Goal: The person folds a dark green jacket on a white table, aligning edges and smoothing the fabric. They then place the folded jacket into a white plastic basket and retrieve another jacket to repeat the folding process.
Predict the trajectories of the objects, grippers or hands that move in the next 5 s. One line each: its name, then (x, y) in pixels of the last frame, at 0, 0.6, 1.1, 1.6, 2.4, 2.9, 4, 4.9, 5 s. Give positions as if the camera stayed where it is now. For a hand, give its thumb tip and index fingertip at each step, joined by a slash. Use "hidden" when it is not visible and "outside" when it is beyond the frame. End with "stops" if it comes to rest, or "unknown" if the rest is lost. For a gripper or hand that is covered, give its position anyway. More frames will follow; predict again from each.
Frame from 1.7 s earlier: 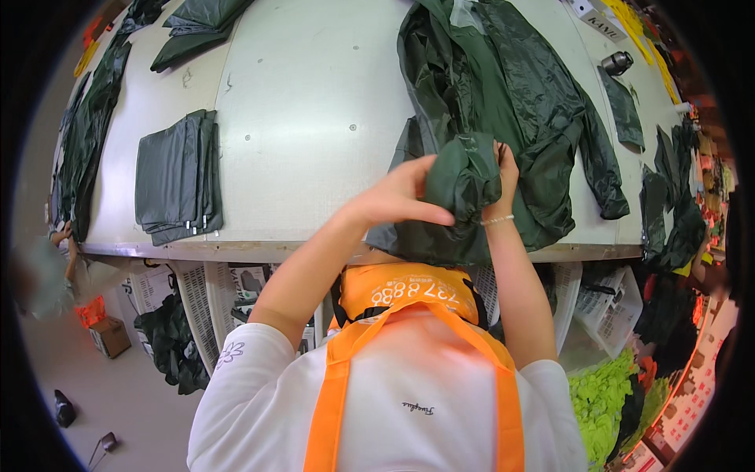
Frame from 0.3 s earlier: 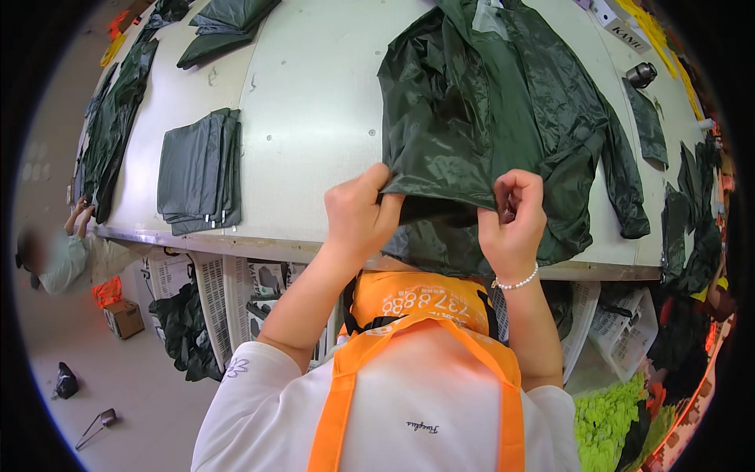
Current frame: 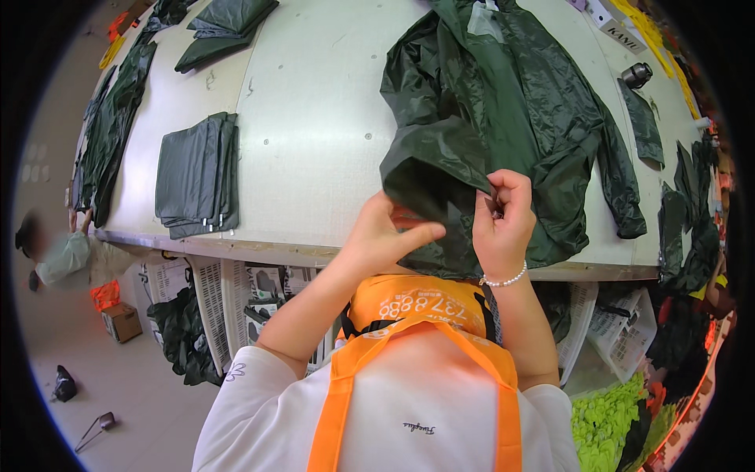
dark green rain jacket: (498, 124) (494, 131) (489, 139) (472, 138) (492, 150) (519, 145) (507, 145) (570, 187) (581, 197)
small thread snips: (495, 203) (497, 220) (475, 204) (439, 203) (608, 240) (639, 250) stops
left hand: (416, 197)/(421, 189) (420, 196)/(414, 194) (420, 203)/(415, 204) (406, 204)/(400, 203) (414, 253)/(412, 265) (437, 232)/(435, 225) (407, 223)/(409, 215) (289, 140)/(308, 129) (387, 145)/(421, 137)
right hand: (479, 193)/(490, 181) (477, 217)/(489, 203) (467, 209)/(471, 190) (437, 214)/(440, 198) (643, 206)/(647, 209) (560, 232)/(565, 195) (544, 233)/(557, 209) (666, 187)/(663, 183) (656, 190)/(651, 199)

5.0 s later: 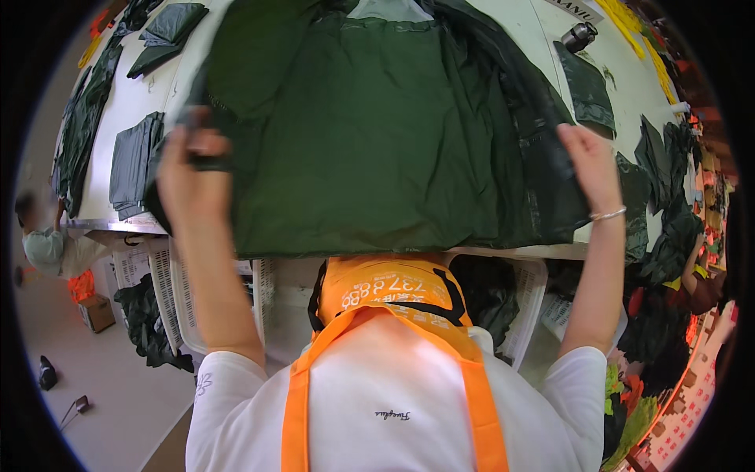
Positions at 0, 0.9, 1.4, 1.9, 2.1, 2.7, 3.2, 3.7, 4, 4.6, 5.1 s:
dark green rain jacket: (380, 130) (412, 128) (419, 124) (420, 129) (412, 122) (404, 130) (404, 134) (408, 137) (412, 137) stops
left hand: (175, 127)/(195, 114) (427, 175)/(431, 192) (433, 192)/(426, 205) (431, 188)/(420, 202) (412, 195)/(412, 202) (409, 219)/(400, 218) (414, 215)/(411, 219) (419, 217)/(409, 216) (423, 214)/(414, 210) (421, 220)/(405, 232) (418, 220)/(412, 224)
right hand: (560, 128)/(559, 143) (433, 194)/(441, 192) (435, 200)/(436, 205) (432, 233)/(428, 239) (430, 227)/(428, 232) (418, 223)/(417, 228) (424, 221)/(423, 227) stops

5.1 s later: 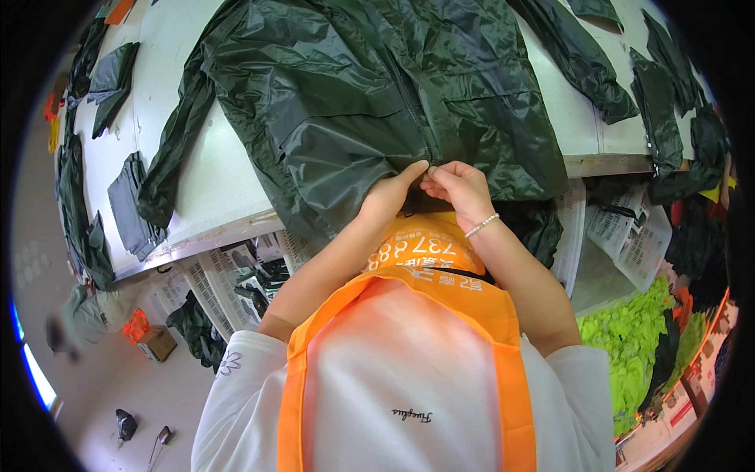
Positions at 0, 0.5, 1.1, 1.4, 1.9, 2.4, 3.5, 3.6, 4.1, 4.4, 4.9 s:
dark green rain jacket: (389, 80) (392, 76) (393, 73) (387, 73) (390, 73) (391, 82) (386, 89) (386, 90) (386, 98) (386, 89) (362, 68)
left hand: (422, 168)/(417, 173) (430, 164)/(426, 169) (427, 159)/(422, 175) (424, 164)/(415, 176) (425, 157)/(420, 164) (423, 165)/(420, 168) (425, 178)/(424, 184) (424, 181)/(422, 185) (430, 154)/(426, 144) (450, 138)/(456, 142) (435, 116)/(444, 123)
right hand: (432, 169)/(432, 174) (440, 168)/(438, 172) (437, 169)/(438, 174) (438, 171)/(438, 176) (434, 171)/(436, 176) (443, 174)/(444, 176) (439, 175)/(439, 177) (439, 175)/(439, 178) (468, 157)/(458, 162) (503, 139)/(473, 158) (490, 122)/(464, 138)

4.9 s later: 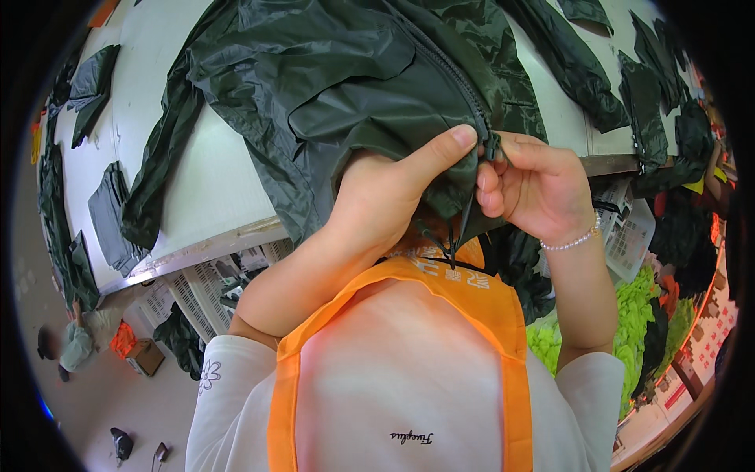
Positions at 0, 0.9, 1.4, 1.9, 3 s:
left hand: (461, 131)/(464, 136) (456, 128)/(459, 128) (444, 129)/(441, 138) (458, 165)/(446, 153) (438, 154)/(429, 144)
right hand: (511, 137)/(487, 154) (528, 158)/(474, 142) (507, 144)/(493, 172) (474, 164)/(481, 173) (460, 167)/(458, 168)

